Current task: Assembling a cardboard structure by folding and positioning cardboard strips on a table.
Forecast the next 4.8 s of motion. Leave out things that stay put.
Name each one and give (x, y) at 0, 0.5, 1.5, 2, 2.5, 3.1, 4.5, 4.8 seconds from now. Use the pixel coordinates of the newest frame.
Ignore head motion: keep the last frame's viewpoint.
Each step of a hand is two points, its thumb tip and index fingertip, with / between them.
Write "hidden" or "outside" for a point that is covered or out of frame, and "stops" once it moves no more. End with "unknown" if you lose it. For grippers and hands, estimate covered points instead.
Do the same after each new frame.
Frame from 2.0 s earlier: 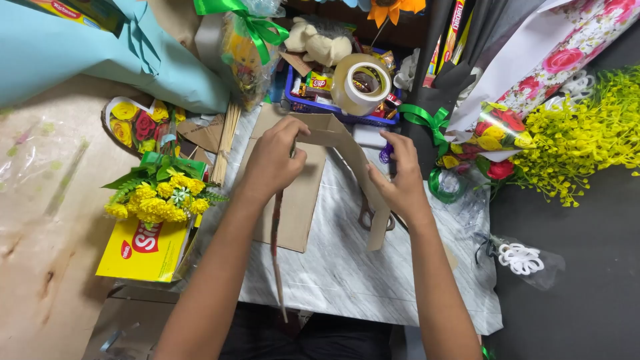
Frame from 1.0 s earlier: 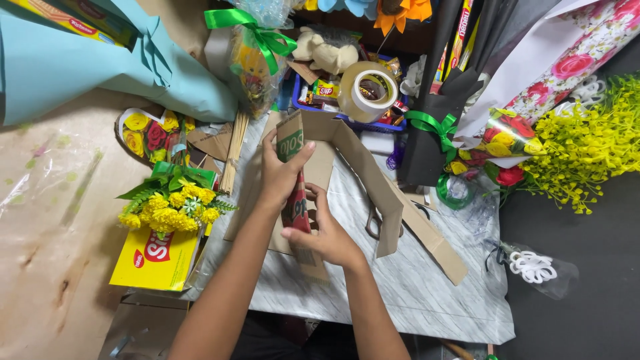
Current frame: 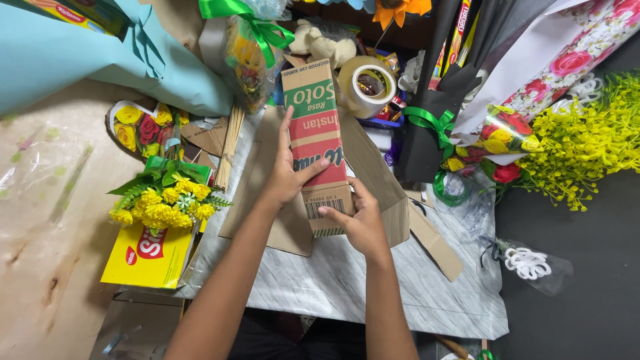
folded cardboard strip with red and green print: (317, 148) (319, 149) (300, 178) (293, 186) (293, 183) (287, 192) (288, 187) (288, 186)
wide folded plain cardboard strip: (372, 172) (372, 172) (368, 164) (378, 164) (371, 165) (371, 192) (368, 195) (367, 200)
left hand: (329, 160)/(287, 105) (317, 157)/(305, 123) (290, 171)/(297, 149) (324, 156)/(314, 123) (303, 145)/(306, 132) (288, 156)/(291, 139) (296, 145)/(302, 126) (290, 145)/(293, 126)
right hand: (312, 211)/(327, 178) (313, 197)/(325, 186) (373, 151)/(377, 148) (340, 172)/(343, 158) (378, 173)/(382, 146) (361, 172)/(373, 150) (386, 171)/(390, 146) (383, 180)/(387, 146)

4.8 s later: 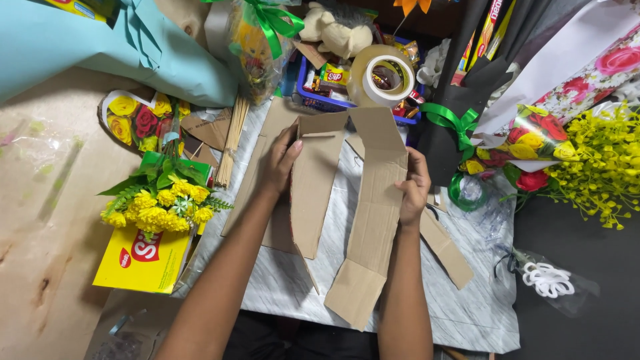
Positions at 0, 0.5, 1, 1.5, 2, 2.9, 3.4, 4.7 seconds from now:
wide folded plain cardboard strip: (377, 210) (367, 202) (355, 209) (349, 205) (349, 206) (365, 196) stops
left hand: (297, 143)/(301, 122) (310, 150)/(314, 123) (312, 148)/(316, 130) (326, 141)/(333, 132) (328, 140)/(339, 133) (302, 136)/(312, 129) (347, 141)/(317, 132) (333, 150)/(342, 156)
right hand: (396, 184)/(403, 147) (365, 156)/(357, 126) (357, 165)/(355, 132) (355, 163)/(346, 140) (354, 167)/(358, 138) (384, 171)/(394, 136) (373, 174)/(380, 137) (370, 170)/(383, 136)

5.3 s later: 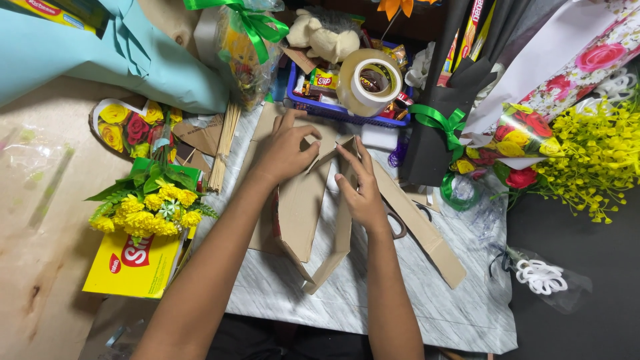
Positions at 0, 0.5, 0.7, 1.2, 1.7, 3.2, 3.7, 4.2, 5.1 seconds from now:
wide folded plain cardboard strip: (344, 205) (344, 199) (346, 196) (346, 196) (346, 196) (349, 186) stops
long narrow cardboard strip: (406, 211) (406, 211) (410, 213) (404, 209) (409, 197) (415, 129) stops
left hand: (318, 147)/(320, 141) (327, 166)/(324, 162) (321, 161)/(318, 156) (319, 159)/(313, 156) (320, 157)/(313, 154) (326, 157)/(324, 143) (322, 152)/(327, 147) (325, 157)/(327, 149) (336, 144)/(327, 145)
right hand: (337, 176)/(335, 147) (348, 167)/(346, 141) (370, 173)/(379, 150) (372, 171)/(384, 157) (386, 162)/(389, 155) (351, 183)/(369, 149) (355, 182)/(372, 149) (353, 181)/(370, 149) (347, 196)/(340, 168)

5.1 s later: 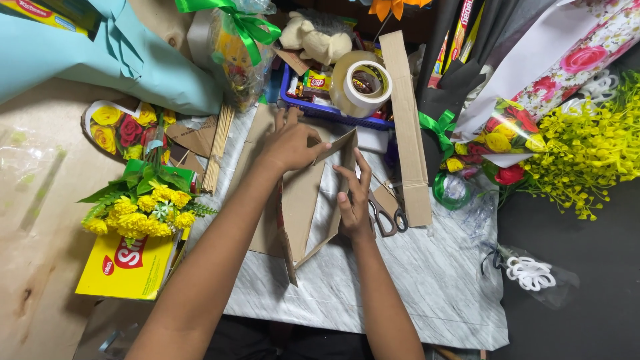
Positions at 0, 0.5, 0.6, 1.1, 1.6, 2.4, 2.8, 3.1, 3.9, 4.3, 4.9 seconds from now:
folded cardboard strip with red and green print: (281, 193) (280, 194) (280, 194) (280, 197) (281, 215) (278, 206) (277, 201) stops
left hand: (329, 144)/(321, 145) (323, 158)/(318, 145) (320, 155)/(318, 145) (318, 156)/(317, 148) (314, 151)/(316, 140) (319, 146)/(320, 143) (325, 142)/(322, 142) (317, 148)/(322, 140) (323, 143)/(325, 139) (319, 141)/(322, 141) (321, 137)/(323, 136)
right hand: (340, 195)/(334, 168) (343, 192)/(339, 164) (342, 192)/(337, 165) (346, 195)/(346, 160) (344, 191)/(333, 174) (347, 194)/(337, 181) (346, 194)/(337, 184) (347, 194)/(339, 187) (346, 193)/(339, 188) (345, 193)/(337, 185) (346, 192)/(339, 169)

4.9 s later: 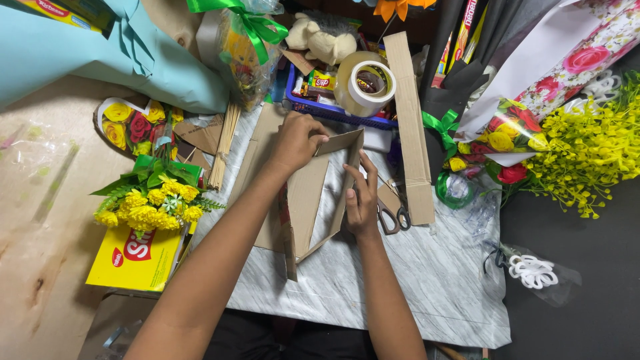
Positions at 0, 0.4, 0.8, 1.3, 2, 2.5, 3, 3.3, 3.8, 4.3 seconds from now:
folded cardboard strip with red and green print: (284, 195) (287, 193) (286, 193) (286, 192) (286, 186) (287, 182) (280, 172) (280, 166) (282, 166) (288, 166)
left hand: (325, 136)/(328, 135) (318, 137)/(325, 134) (323, 150)/(327, 137) (329, 149)/(332, 130) (291, 204)/(268, 157) (289, 281)/(298, 230) (270, 243)/(262, 226) (267, 228)/(259, 218) (283, 217)/(288, 186) (303, 203)/(297, 185)

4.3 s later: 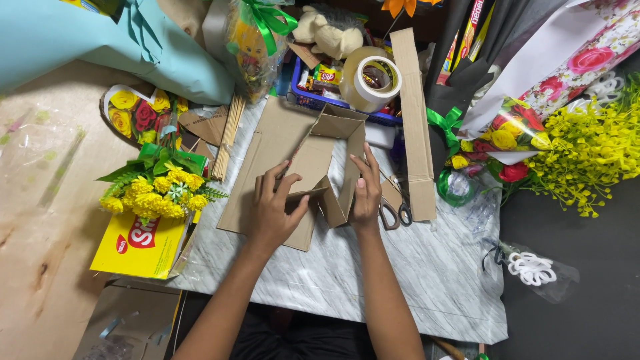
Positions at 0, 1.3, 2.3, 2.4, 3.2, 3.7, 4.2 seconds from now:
folded cardboard strip with red and green print: (292, 158) (304, 152) (308, 155) (306, 156) (298, 147) stops
wide folded plain cardboard strip: (352, 172) (352, 154) (346, 158) (345, 158) (339, 149) stops
left hand: (306, 196)/(300, 178) (332, 196)/(315, 181) (320, 205)/(302, 146) (324, 204)/(298, 150) (319, 193)/(280, 143) (309, 186)/(287, 151) (314, 197)/(295, 153)
right hand: (362, 180)/(349, 157) (347, 181)/(358, 155) (339, 182)/(346, 160) (339, 182)/(346, 159) (329, 193)/(341, 166) (326, 198)/(336, 163) (323, 188)/(344, 150)

